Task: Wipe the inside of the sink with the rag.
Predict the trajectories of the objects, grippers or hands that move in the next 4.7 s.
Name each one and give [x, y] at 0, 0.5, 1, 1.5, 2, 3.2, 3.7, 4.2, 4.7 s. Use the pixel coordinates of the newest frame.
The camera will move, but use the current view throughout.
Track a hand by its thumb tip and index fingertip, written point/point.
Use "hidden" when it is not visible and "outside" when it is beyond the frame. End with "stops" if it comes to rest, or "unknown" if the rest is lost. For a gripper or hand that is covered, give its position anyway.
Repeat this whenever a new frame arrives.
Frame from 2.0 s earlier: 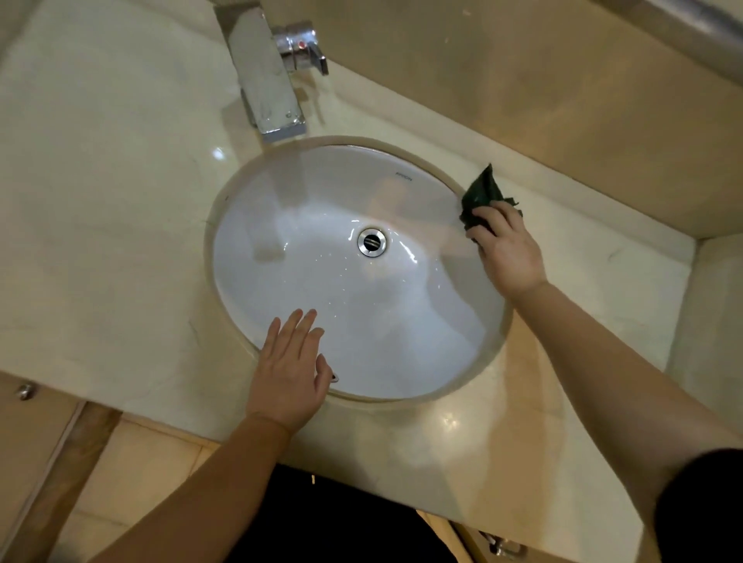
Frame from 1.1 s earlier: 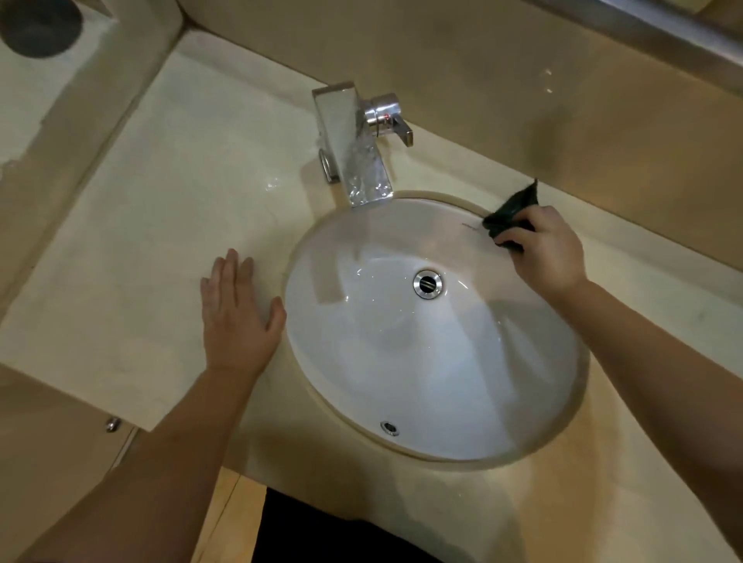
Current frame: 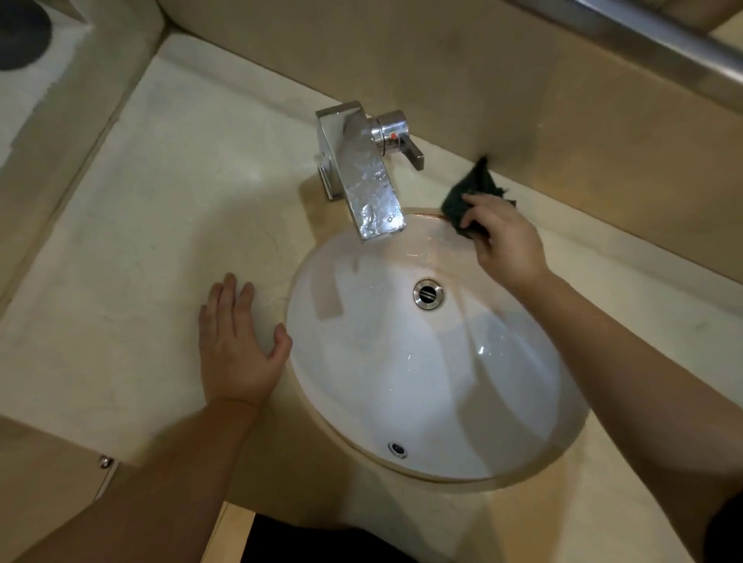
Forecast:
dark green rag: [472, 196] [529, 144] [545, 97] [505, 109] [473, 119] [693, 115] [663, 184] [649, 229] [705, 268]
left hand: [274, 323]/[242, 287] [275, 324]/[242, 288] [272, 323]/[242, 287] [273, 323]/[242, 288] [275, 323]/[242, 289] [434, 352]/[441, 327] [480, 364]/[487, 339] [568, 319]/[573, 282] [586, 335]/[584, 307]
right hand: [477, 233]/[466, 226] [537, 142]/[527, 145] [558, 85]/[547, 95] unknown

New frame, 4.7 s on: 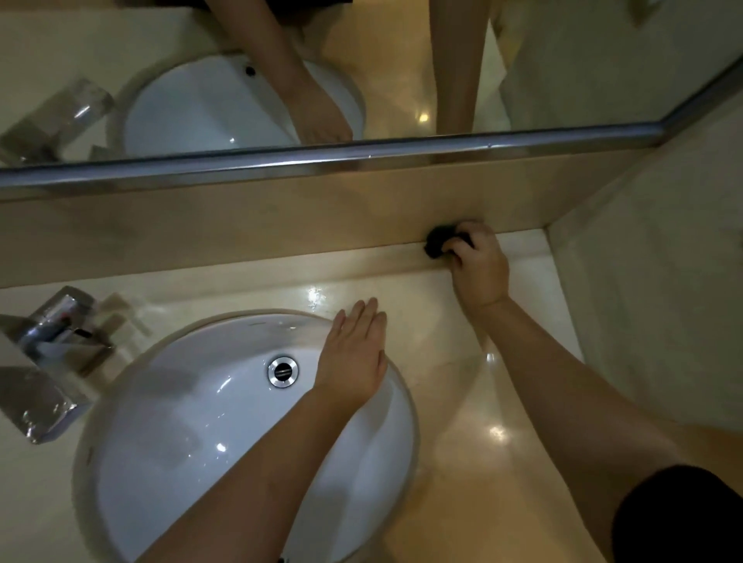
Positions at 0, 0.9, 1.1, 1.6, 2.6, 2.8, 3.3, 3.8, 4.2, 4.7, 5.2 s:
dark green rag: [447, 240] [545, 230] [551, 269] [574, 234] [566, 494] [582, 499] [434, 514] outside outside outside outside
left hand: [377, 356]/[375, 327] [383, 368]/[370, 326] [388, 350]/[380, 306] [409, 393]/[410, 353] [425, 538]/[440, 491] [415, 555]/[430, 507] outside/[240, 521] outside outside outside outside
right hand: [454, 258]/[448, 249] [550, 252]/[551, 251] [553, 296]/[549, 289] [587, 259]/[593, 248] [566, 516]/[562, 490] [558, 524]/[573, 487] [422, 550]/[419, 518] outside [12, 534]/outside [22, 470]/outside outside

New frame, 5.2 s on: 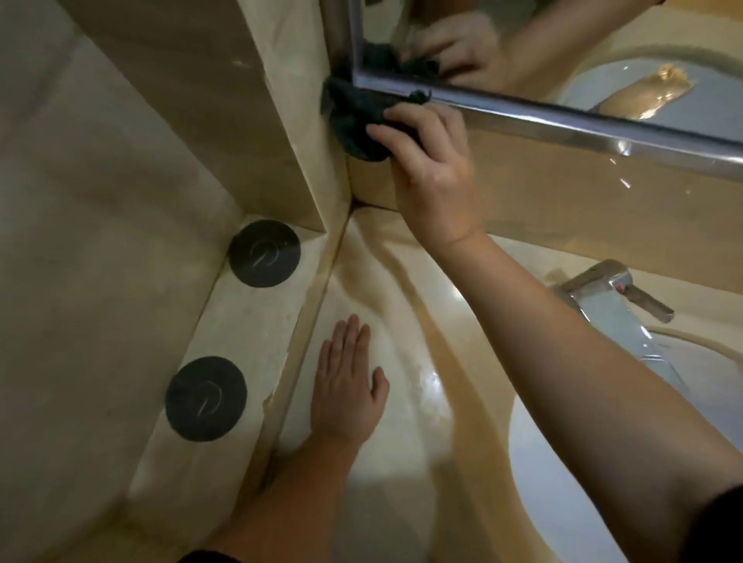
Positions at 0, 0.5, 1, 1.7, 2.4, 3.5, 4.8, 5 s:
dark green rag: [363, 115] [365, 194] [392, 217] [458, 222] [449, 205] [327, 340] [498, 559] outside
left hand: [377, 368]/[359, 327] [376, 369]/[362, 326] [376, 369]/[362, 328] [376, 368]/[361, 328] [377, 368]/[361, 327] [338, 463]/[325, 423] outside outside
right hand: [396, 129]/[389, 118] [382, 197]/[375, 189] [411, 225]/[404, 220] [483, 239]/[470, 217] [463, 227]/[459, 195] [332, 363]/[316, 342] outside outside

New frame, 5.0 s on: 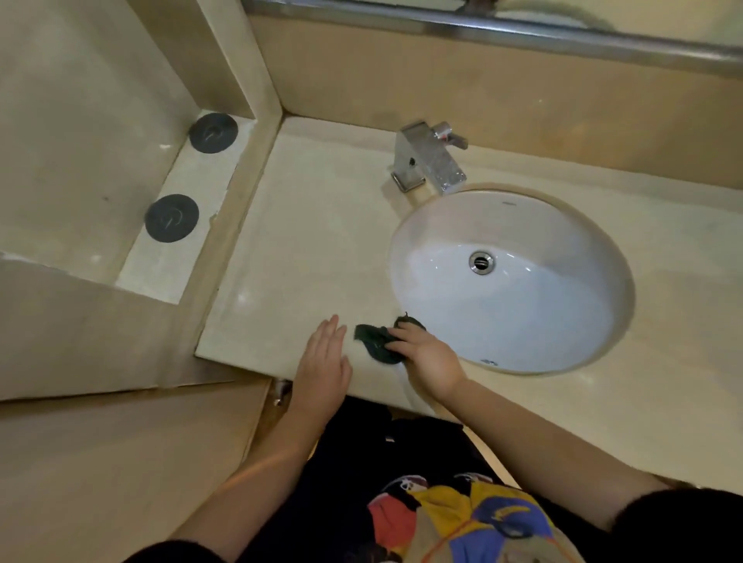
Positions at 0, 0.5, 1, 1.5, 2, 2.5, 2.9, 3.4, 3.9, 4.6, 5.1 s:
dark green rag: [385, 341] [607, 395] [481, 378] [659, 323] [638, 290] [606, 213] [500, 178] [453, 244] [507, 313] [498, 351] [421, 318]
left hand: [341, 357]/[342, 332] [439, 387]/[444, 364] [452, 385]/[452, 360] [460, 385]/[454, 359] [465, 361]/[456, 338] [442, 321]/[431, 300] [411, 306]/[397, 286] [412, 295]/[407, 272] [491, 318]/[492, 307] [397, 313]/[395, 302] [397, 279]/[400, 260]
right hand: [405, 362]/[389, 351] [620, 430]/[608, 401] [498, 401]/[483, 379] [671, 355]/[664, 324] [661, 316]/[646, 291] [615, 239]/[609, 212] [516, 193]/[500, 173] [468, 247]/[453, 241] [515, 314]/[500, 309] [510, 365]/[498, 357] [431, 332]/[417, 324]

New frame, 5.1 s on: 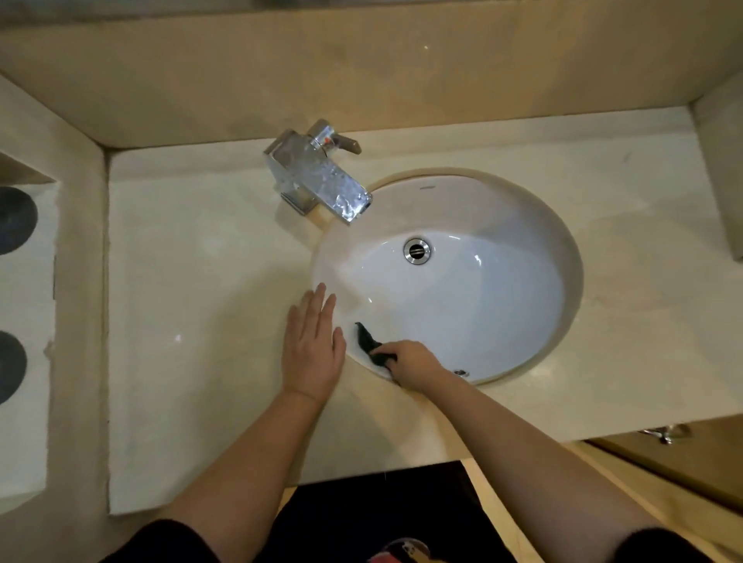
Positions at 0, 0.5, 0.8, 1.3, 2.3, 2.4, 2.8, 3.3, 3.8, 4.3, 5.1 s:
dark green rag: [374, 347] [487, 328] [366, 335] [355, 281] [401, 325] [421, 318] [484, 250] [406, 304] [430, 271] [407, 219] [506, 248]
left hand: [332, 327]/[328, 299] [332, 324]/[315, 288] [327, 322]/[315, 288] [317, 322]/[313, 287] [324, 323]/[316, 289] stops
right hand: [390, 360]/[372, 354] [496, 344]/[481, 334] [373, 349]/[358, 338] [363, 305]/[342, 282] [424, 331]/[401, 331] [446, 326]/[422, 327] [492, 258]/[487, 253] [424, 326]/[402, 312] [440, 284]/[427, 270] [407, 228]/[408, 217] [513, 247]/[514, 244]

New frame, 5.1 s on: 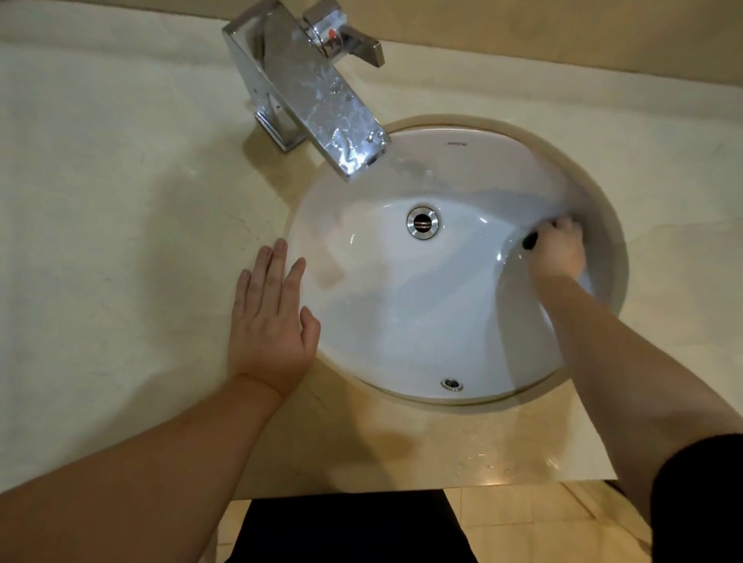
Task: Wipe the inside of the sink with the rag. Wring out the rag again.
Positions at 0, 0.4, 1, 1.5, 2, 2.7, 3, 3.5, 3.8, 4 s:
dark green rag: [533, 239] [458, 330] [434, 350] [391, 373] [390, 387] [469, 430] [275, 419] [354, 402] [418, 420] [474, 412]
left hand: [298, 308]/[292, 259] [297, 306]/[290, 257] [300, 304]/[291, 258] [297, 299]/[298, 265] [301, 411]/[302, 361] [278, 462]/[280, 407] [253, 462]/[253, 403] [306, 415]/[314, 371] [401, 459]/[408, 375] [460, 439]/[466, 367]
right hand: [543, 240]/[543, 235] [465, 330]/[448, 318] [443, 350]/[433, 349] [406, 381]/[385, 367] [406, 410]/[388, 399] [477, 474]/[473, 425] [294, 442]/[283, 400] [389, 416]/[362, 380] [438, 427]/[441, 419] [500, 414]/[501, 395]

